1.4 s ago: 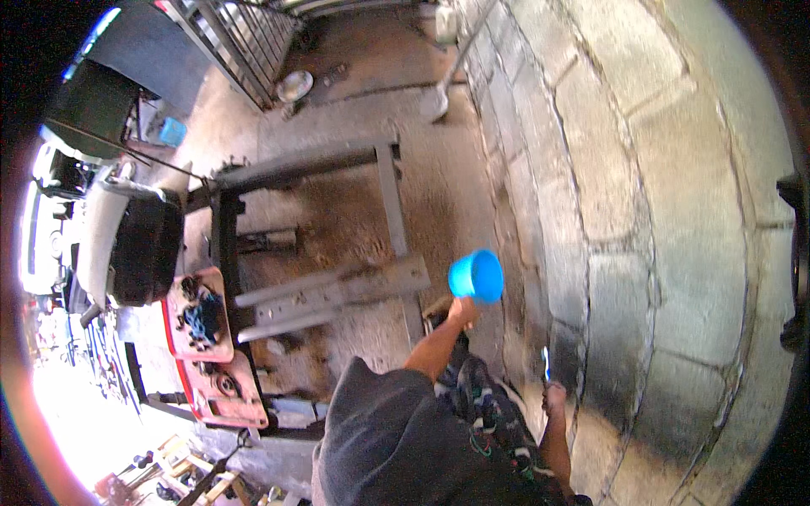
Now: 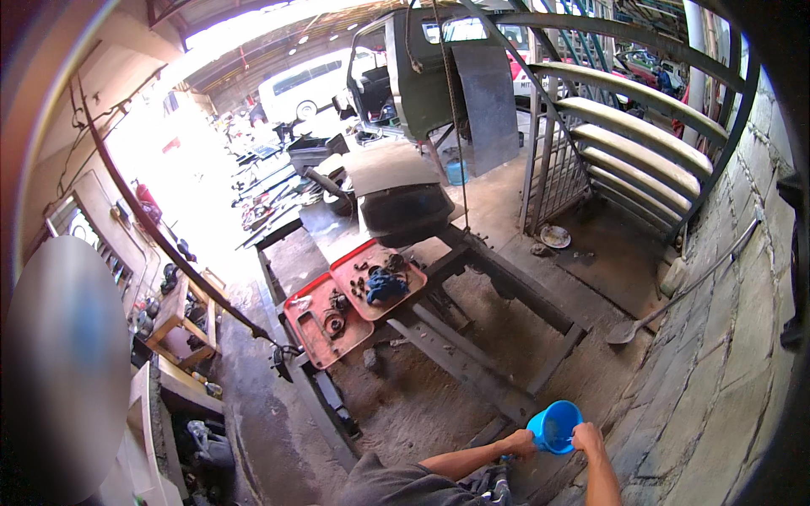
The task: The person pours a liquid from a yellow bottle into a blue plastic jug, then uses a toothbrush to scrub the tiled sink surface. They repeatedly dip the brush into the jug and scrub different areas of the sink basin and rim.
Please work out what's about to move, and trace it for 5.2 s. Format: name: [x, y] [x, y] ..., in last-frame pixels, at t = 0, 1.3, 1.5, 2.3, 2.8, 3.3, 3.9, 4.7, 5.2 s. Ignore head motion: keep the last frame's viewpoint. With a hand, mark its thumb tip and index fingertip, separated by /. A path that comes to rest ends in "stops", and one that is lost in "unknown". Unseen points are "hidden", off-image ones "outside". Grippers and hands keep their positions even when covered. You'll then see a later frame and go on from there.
blue plastic jug: [556, 428] [519, 369] [521, 355] [517, 360] [460, 405] [372, 485] outside outside [269, 500]
blue and white toothbrush: [568, 440] [532, 371] [537, 355] [525, 354] [474, 394] [385, 471] outside outside [273, 491]
left hand: [537, 449]/[527, 450] [508, 401]/[499, 400] [520, 385]/[512, 385] [535, 383]/[530, 390] [479, 429]/[477, 432] [399, 501]/[399, 503] outside outside outside
right hand: [576, 438]/[575, 436] [540, 363]/[540, 363] [542, 349]/[541, 348] [526, 344]/[529, 345] [471, 382]/[475, 379] [389, 470]/[391, 466] outside outside [268, 488]/[274, 489]

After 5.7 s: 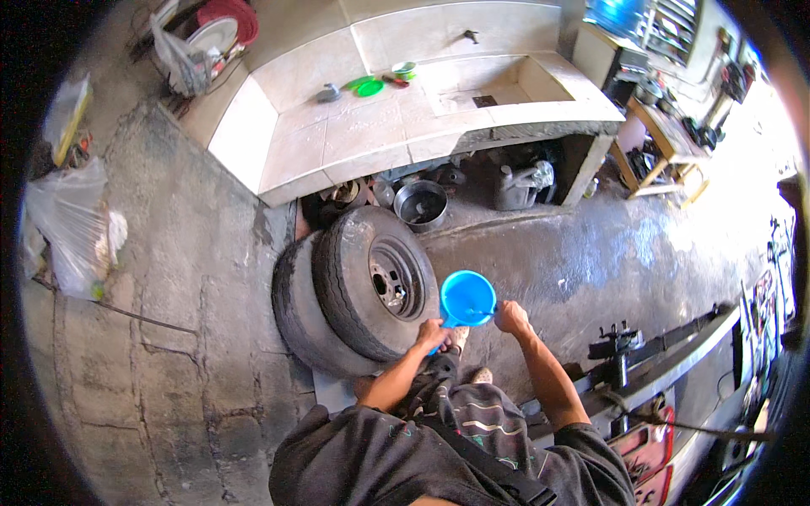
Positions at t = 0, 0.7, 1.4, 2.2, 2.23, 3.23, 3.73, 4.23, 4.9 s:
blue plastic jug: [467, 300] [390, 240] [372, 230] [377, 253] [375, 254] [360, 262] [370, 267] [373, 257] [392, 256]
blue and white toothbrush: [483, 312] [382, 101] [376, 99] [385, 131] [390, 124] [390, 132] [379, 154] [373, 155] [396, 145]
left hand: [452, 330]/[450, 333] [396, 271]/[395, 274] [393, 255]/[391, 256] [398, 276]/[397, 278] [397, 277]/[395, 279] [382, 289]/[381, 289] [390, 295]/[388, 297] [389, 287]/[390, 288] [402, 289]/[402, 290]
right hand: [497, 313]/[498, 312] [397, 103]/[401, 101] [389, 100]/[390, 102] [393, 135]/[397, 140] [397, 129]/[400, 134] [393, 136]/[395, 140] [391, 161]/[393, 161] [386, 164]/[389, 165] [403, 151]/[406, 153]

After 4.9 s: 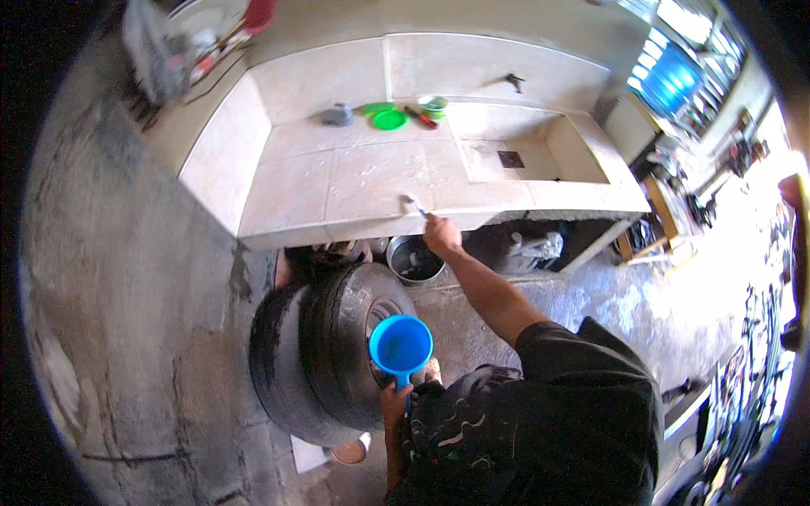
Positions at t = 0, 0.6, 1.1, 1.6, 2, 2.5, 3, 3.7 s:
blue plastic jug: [400, 347] [500, 361] [558, 365] [525, 413] outside outside outside outside
blue and white toothbrush: [419, 210] [555, 415] outside outside outside outside outside outside
left hand: [410, 386]/[409, 385] [496, 360]/[492, 363] [527, 368]/[520, 374] [530, 429]/[524, 429] outside outside outside outside
right hand: [428, 222]/[428, 221] [544, 418]/[539, 421] outside outside outside outside outside outside

